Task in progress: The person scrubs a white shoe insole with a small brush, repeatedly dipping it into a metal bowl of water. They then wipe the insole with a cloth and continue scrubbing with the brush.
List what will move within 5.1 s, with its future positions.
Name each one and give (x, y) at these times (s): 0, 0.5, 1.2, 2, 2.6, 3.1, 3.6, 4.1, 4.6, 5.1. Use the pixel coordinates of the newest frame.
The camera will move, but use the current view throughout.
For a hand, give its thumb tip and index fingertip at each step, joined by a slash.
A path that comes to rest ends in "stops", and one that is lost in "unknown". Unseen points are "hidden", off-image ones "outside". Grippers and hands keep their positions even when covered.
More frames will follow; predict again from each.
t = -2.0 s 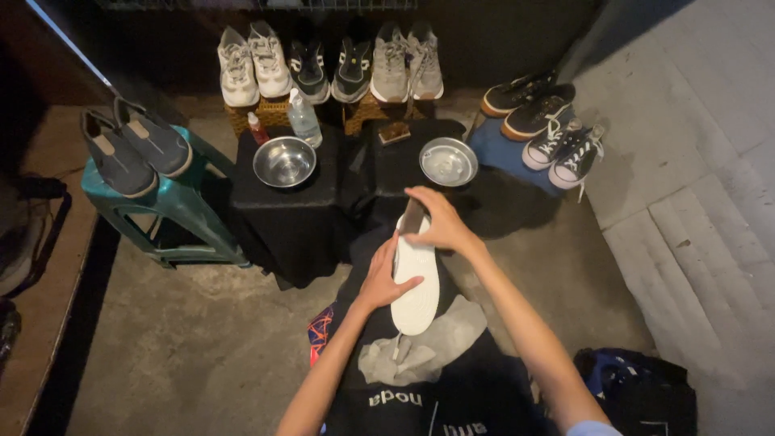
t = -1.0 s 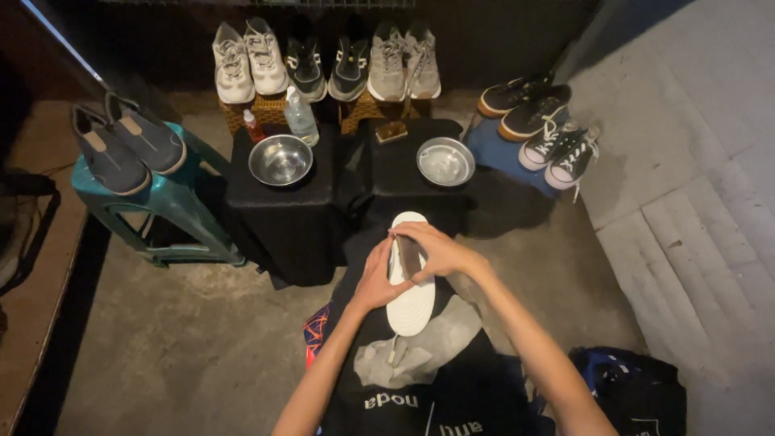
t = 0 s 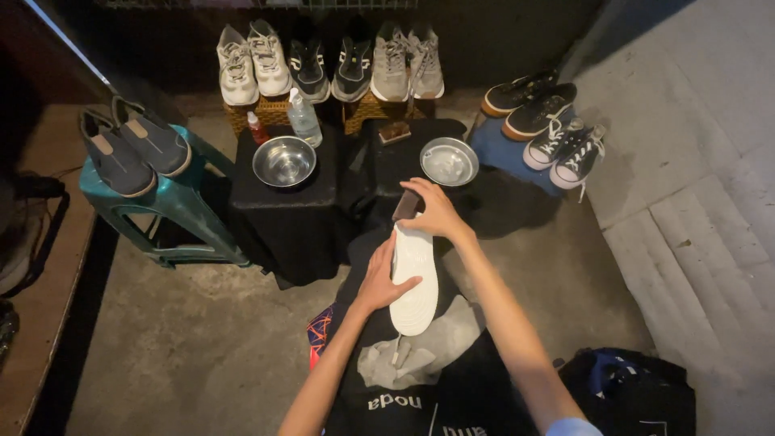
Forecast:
dark brown scrubbing brush: (407, 206) (414, 245) (426, 254) (420, 248) (431, 233) (411, 208) (405, 206) stops
right hand: (401, 229)/(400, 184) (409, 270)/(405, 227) (415, 281)/(419, 242) (408, 264)/(417, 232) (415, 255)/(432, 210) (401, 230)/(413, 185) (397, 235)/(399, 186) (396, 234)/(397, 186) (395, 238)/(396, 190) (395, 230)/(394, 185)

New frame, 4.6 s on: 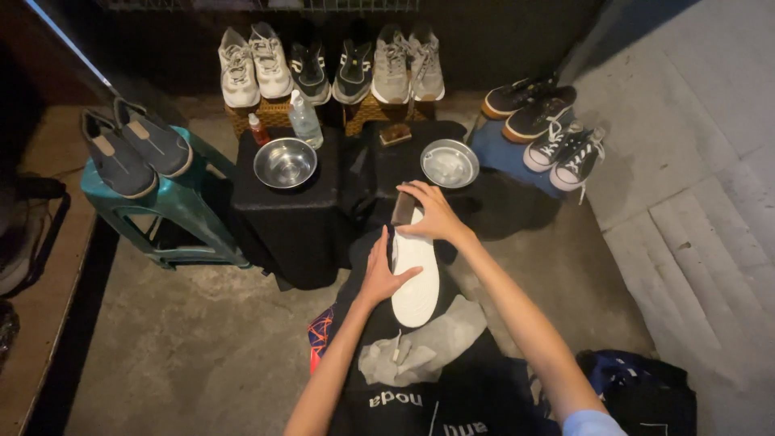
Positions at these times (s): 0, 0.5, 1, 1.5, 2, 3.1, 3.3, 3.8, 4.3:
dark brown scrubbing brush: (404, 207) (402, 203) (404, 202) (416, 230) (435, 247) (425, 221) (427, 272) (423, 268) (419, 250)
left hand: (421, 268)/(383, 226) (421, 270)/(385, 225) (423, 269)/(388, 225) (425, 269)/(396, 225) (423, 272)/(397, 228) (422, 287)/(400, 230) stops
right hand: (396, 236)/(397, 188) (396, 228)/(396, 183) (397, 227)/(399, 182) (408, 256)/(412, 209) (420, 271)/(437, 224) (417, 245)/(421, 198) (426, 302)/(415, 255) (422, 298)/(411, 250) (418, 279)/(411, 231)

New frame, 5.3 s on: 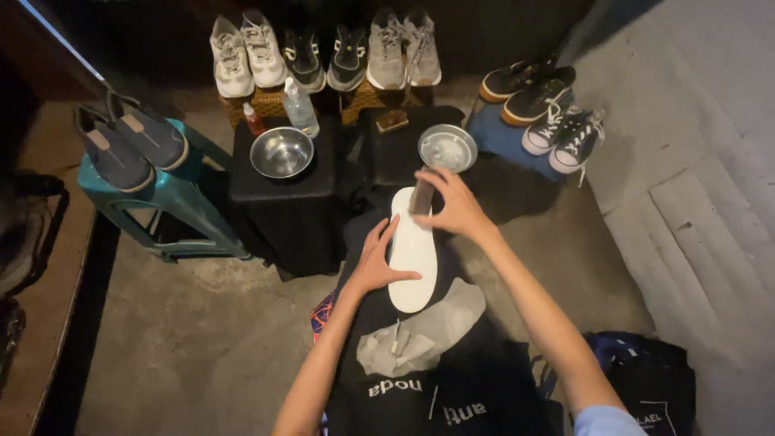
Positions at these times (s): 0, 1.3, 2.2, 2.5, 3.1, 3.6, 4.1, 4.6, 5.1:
white-soled shoe: (412, 249) (413, 249) (416, 250) (416, 250) (413, 249) (414, 246) (416, 234) stops
dark brown scrubbing brush: (421, 197) (423, 210) (416, 206) (405, 224) (400, 245) (425, 238) (421, 217) (419, 197) (415, 196)
left hand: (420, 280)/(398, 215) (422, 279)/(399, 215) (424, 281)/(399, 215) (424, 277)/(387, 212) (419, 278)/(393, 214) (423, 270)/(398, 212) (425, 249)/(402, 202) (426, 271)/(405, 205) (425, 275)/(401, 209)
right hand: (414, 227)/(416, 176) (412, 236)/(422, 189) (408, 232)/(410, 181) (400, 251)/(398, 203) (403, 272)/(391, 226) (417, 272)/(419, 216) (416, 246)/(417, 199) (408, 223)/(415, 175) (404, 222)/(410, 174)

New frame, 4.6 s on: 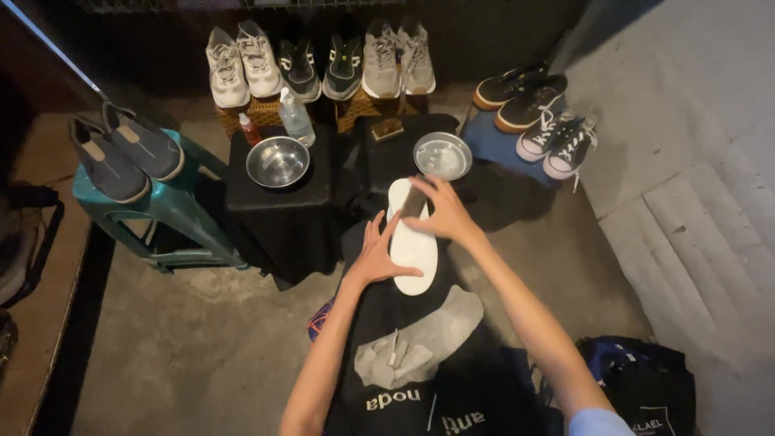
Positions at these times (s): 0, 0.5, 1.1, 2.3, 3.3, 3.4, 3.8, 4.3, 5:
dark brown scrubbing brush: (414, 202) (410, 202) (408, 214) (423, 262) (416, 197) (420, 204) (424, 228) (433, 258) (426, 245)
right hand: (404, 228)/(409, 181) (400, 228)/(404, 180) (399, 240)/(403, 193) (419, 293)/(412, 245) (407, 222)/(411, 175) (410, 233)/(416, 185) (419, 258)/(419, 210) (427, 290)/(426, 240) (418, 277)/(420, 228)

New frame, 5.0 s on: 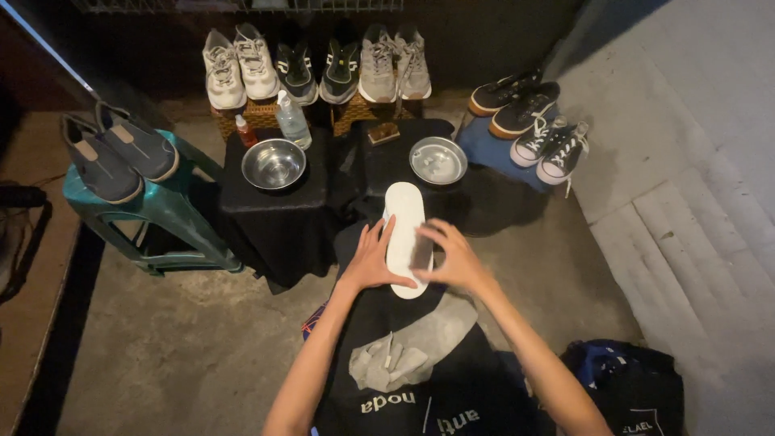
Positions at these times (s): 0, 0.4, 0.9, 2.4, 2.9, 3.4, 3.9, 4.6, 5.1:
dark brown scrubbing brush: (423, 248) (410, 209) (427, 246) (408, 204) (403, 206) (404, 207) (414, 207) (418, 234) (408, 199)
right hand: (415, 280)/(416, 231) (399, 234)/(406, 187) (420, 277)/(422, 227) (397, 226)/(406, 182) (395, 232)/(399, 183) (395, 234)/(400, 186) (405, 233)/(413, 186) (409, 266)/(412, 216) (397, 221)/(407, 176)

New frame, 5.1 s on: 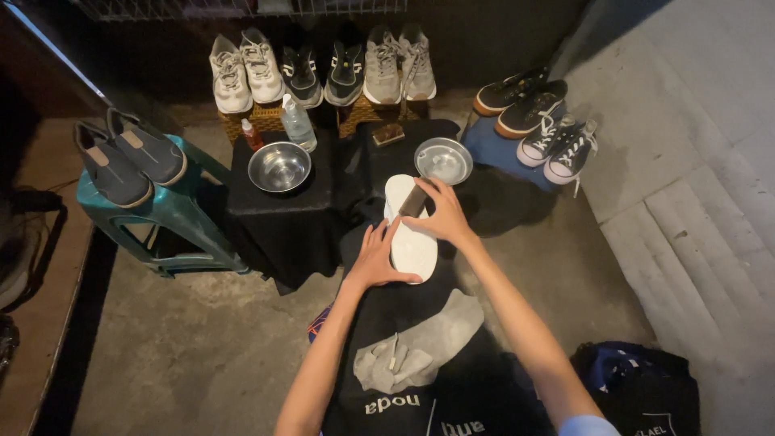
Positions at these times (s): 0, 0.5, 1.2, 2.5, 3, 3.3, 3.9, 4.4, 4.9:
dark brown scrubbing brush: (414, 202) (421, 219) (416, 213) (416, 213) (427, 233) (425, 224) (422, 216) (427, 219) (419, 242)
right hand: (402, 224)/(413, 180) (412, 244)/(420, 200) (405, 234)/(417, 191) (402, 233)/(417, 191) (417, 258)/(426, 211) (413, 247)/(427, 202) (409, 236)/(425, 191) (418, 244)/(428, 197) (410, 270)/(415, 221)

